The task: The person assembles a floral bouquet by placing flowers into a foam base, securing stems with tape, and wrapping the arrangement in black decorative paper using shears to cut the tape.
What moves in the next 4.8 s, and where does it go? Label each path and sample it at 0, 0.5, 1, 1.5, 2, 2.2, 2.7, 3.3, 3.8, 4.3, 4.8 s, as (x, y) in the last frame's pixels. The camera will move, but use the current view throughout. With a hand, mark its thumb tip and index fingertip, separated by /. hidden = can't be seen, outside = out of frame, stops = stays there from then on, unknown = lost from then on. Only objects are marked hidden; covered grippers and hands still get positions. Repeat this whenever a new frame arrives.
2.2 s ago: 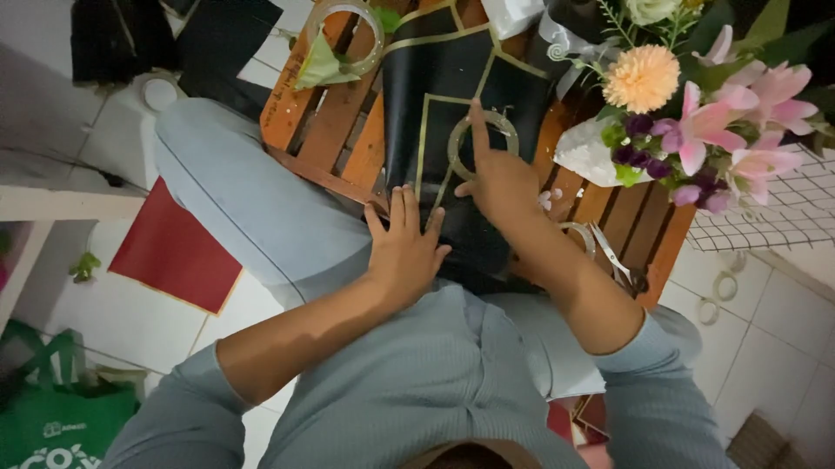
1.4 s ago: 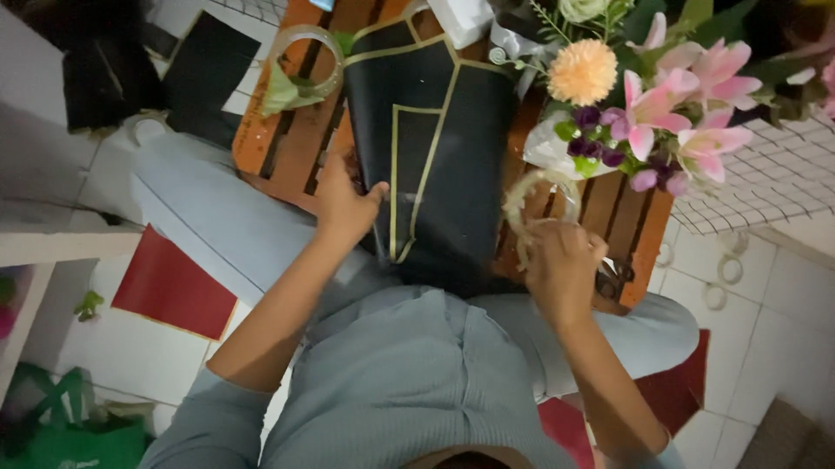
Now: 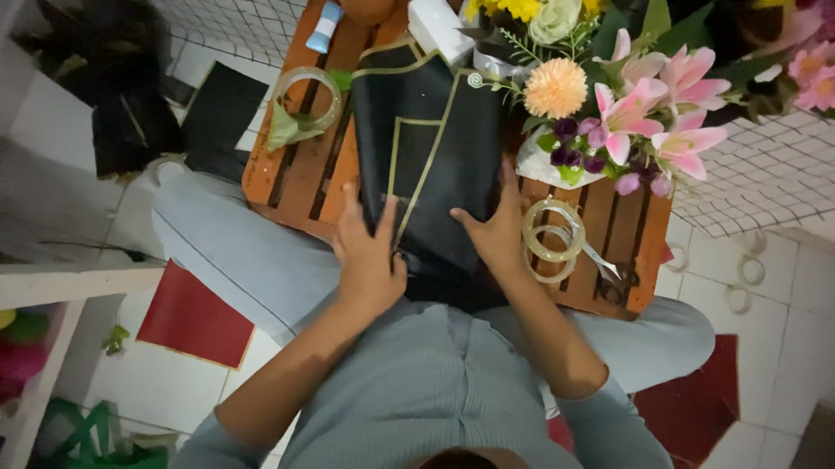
black wrapping paper with gold trim: (425, 163) (423, 152) (425, 150) (426, 151) (422, 156) (424, 157) (414, 116) (406, 124) (414, 123) (420, 116) (408, 65)
flower arrangement in white foam base: (601, 128) (601, 128) (601, 128) (601, 123) (612, 147) (584, 168) (443, 173) (429, 177) (431, 178) (434, 171) (424, 161)
left hand: (394, 255)/(391, 193) (432, 278)/(431, 229) (432, 275)/(438, 235) (429, 255)/(430, 241) (423, 260)/(426, 242) (424, 259)/(429, 238) (392, 245)/(394, 233) (386, 248)/(371, 232) (405, 234)/(395, 236) (416, 240)/(395, 235) (409, 235)/(393, 219)
right hand: (453, 207)/(509, 158) (430, 216)/(431, 180) (440, 165)/(458, 124) (560, 184)/(617, 163) (594, 216)/(587, 210) (571, 232)/(571, 213) (454, 225)/(456, 213) (445, 224)/(458, 204) (449, 221)/(462, 204) (452, 235)/(493, 203) (445, 235)/(464, 198)

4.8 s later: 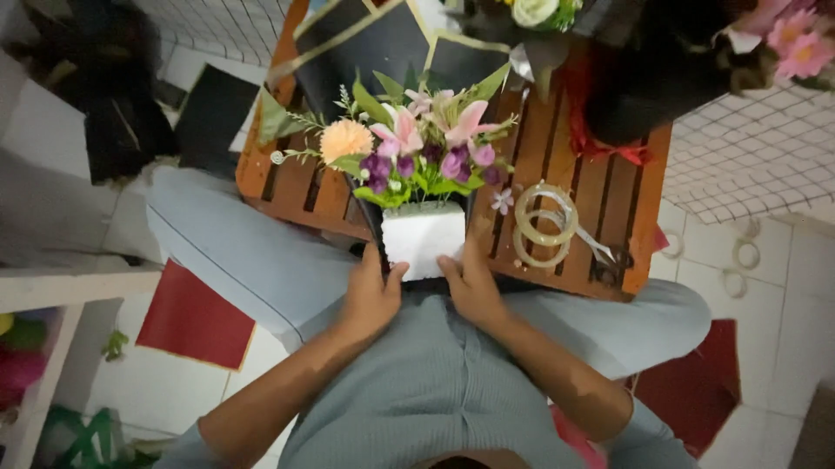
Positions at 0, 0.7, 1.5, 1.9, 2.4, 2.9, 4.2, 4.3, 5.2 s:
black wrapping paper with gold trim: (398, 85) (353, 30) (379, 99) (349, 81) (353, 107) (356, 118) (357, 130) (357, 126) (315, 30)
flower arrangement in white foam base: (417, 182) (401, 104) (409, 229) (388, 135) (379, 162) (384, 164) (391, 170) (392, 170) (379, 157)
left hand: (405, 255)/(388, 237) (375, 182)/(358, 170) (355, 176)/(363, 156) (373, 220)/(350, 197) (381, 235)/(349, 219) (374, 233)/(351, 223) (371, 241)/(358, 245) (382, 244)/(363, 248) (359, 239)/(349, 224)
right hand: (442, 252)/(459, 214) (426, 180)/(442, 148) (432, 217)/(439, 190) (423, 224)/(420, 176) (421, 228)/(417, 188) (408, 228)/(432, 209) (406, 236)/(461, 199) (409, 233)/(446, 207) (409, 233)/(439, 183)

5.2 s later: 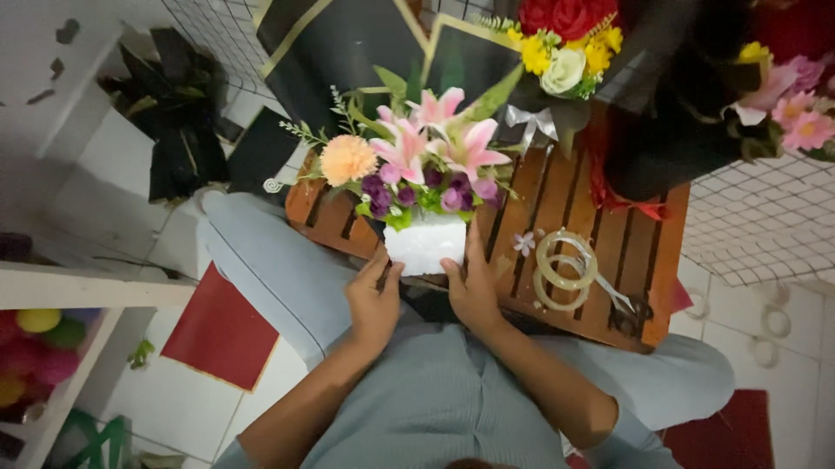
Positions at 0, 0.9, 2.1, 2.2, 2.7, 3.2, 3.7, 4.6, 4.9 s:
black wrapping paper with gold trim: (385, 85) (396, 70) (389, 148) (389, 147) (415, 145) (417, 148) stops
yellowish clear tape roll: (566, 261) (566, 261) (566, 261) (566, 261) (566, 261) (566, 261) (567, 261) (537, 276) (535, 282)
left hand: (399, 259)/(391, 245) (398, 243)/(397, 238) (409, 252)/(389, 248) (409, 252)/(388, 249) (412, 253)/(403, 265) (405, 258)/(388, 264) (361, 230)/(368, 208) (524, 280)/(521, 273) (510, 282)/(515, 277)
right hand: (445, 257)/(474, 215) (452, 250)/(476, 221) (450, 251)/(471, 221) (449, 248)/(471, 219) (460, 259)/(478, 228) (458, 254)/(495, 217) (546, 279)/(551, 255) (538, 286)/(535, 277) (546, 298)/(538, 289)

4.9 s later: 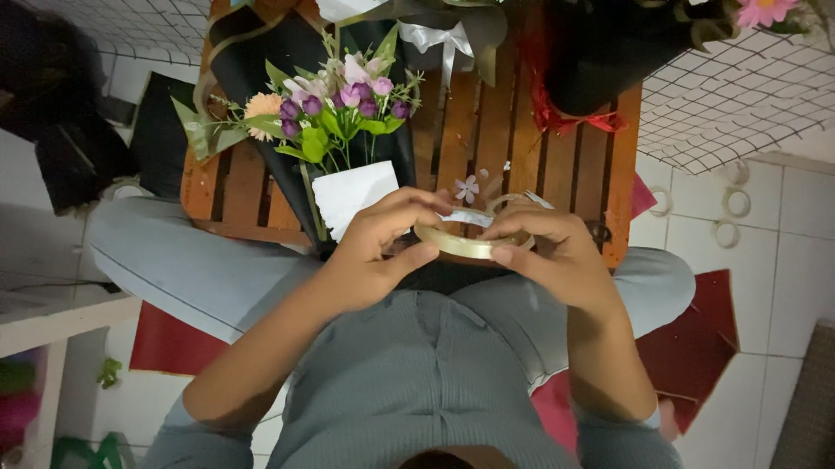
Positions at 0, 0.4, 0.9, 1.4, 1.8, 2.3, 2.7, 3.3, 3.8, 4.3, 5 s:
yellowish clear tape roll: (472, 236) (504, 181) (512, 149) (505, 151) stops
clear tape roll with white core: (513, 216) (513, 216) (509, 226) (484, 226) (457, 230) (451, 250) (449, 251) (450, 212) (437, 221) (444, 222) (443, 226)
left hand: (443, 244)/(449, 236) (455, 192)/(464, 155) (511, 242)/(503, 248) (464, 238)/(468, 232) (439, 251)/(428, 241) (412, 257)/(413, 252) (405, 256)/(414, 255) (463, 253)/(468, 231) (468, 264)/(458, 232) (479, 268)/(467, 236) (478, 260)/(468, 235)
right hand: (489, 248)/(480, 240) (526, 201)/(520, 191) (511, 185)/(510, 177) (482, 241)/(498, 242) (468, 240)/(468, 243) (495, 260)/(477, 257) (489, 256)/(479, 257) (465, 234)/(473, 222) (471, 242)/(467, 236) (472, 251)/(475, 235) (464, 245)/(472, 233)

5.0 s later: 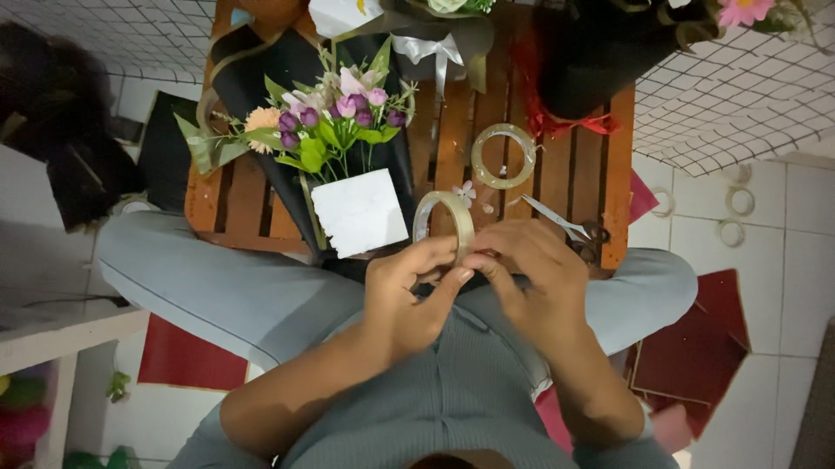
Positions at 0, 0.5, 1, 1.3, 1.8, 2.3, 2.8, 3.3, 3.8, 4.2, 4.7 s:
clear tape roll with white core: (442, 234) (438, 230) (437, 231) (465, 217) (462, 215) (459, 233) (465, 231) (460, 231) (462, 227) (460, 237) (461, 245)
left hand: (477, 267)/(467, 242) (476, 260)/(465, 232) (469, 253)/(462, 227) (466, 240)/(472, 217) (462, 207)/(465, 215) (462, 197)/(465, 206) (464, 245)/(483, 198) (458, 231)/(484, 171) (464, 231)/(488, 167) (463, 228)/(496, 166) (464, 230)/(497, 168)
right hand: (463, 252)/(470, 240) (477, 242)/(474, 239) (479, 249)/(482, 258) (485, 240)/(485, 244) (441, 255)/(445, 237) (453, 231)/(441, 256) (470, 228)/(455, 237) (457, 239)/(446, 221) (464, 240)/(447, 240) (587, 263)/(586, 245) (575, 258)/(578, 253)

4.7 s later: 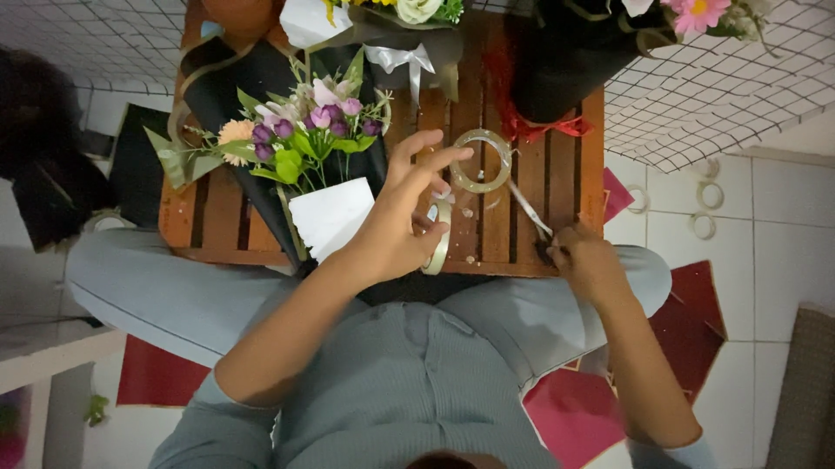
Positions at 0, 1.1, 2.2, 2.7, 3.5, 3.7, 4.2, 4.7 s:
clear tape roll with white core: (437, 236) (437, 246) (447, 251) (459, 255) (465, 250) (473, 250) (545, 207) (539, 210)
black-handled scissors: (541, 229) (514, 250) (518, 255) (515, 256) (556, 230) (553, 221) stops
left hand: (440, 221)/(468, 158) (444, 240)/(488, 174) (455, 249)/(500, 189) (464, 254)/(518, 201) (468, 243)/(495, 169) (476, 241)/(503, 169) (450, 231)/(452, 142) (406, 230)/(398, 137)
right hand: (553, 248)/(555, 243) (540, 282)/(523, 246) (542, 279)/(524, 248) (525, 281)/(520, 244) (567, 258)/(569, 249) (503, 249)/(511, 230) (527, 232)/(533, 225) (444, 190)/(463, 146)

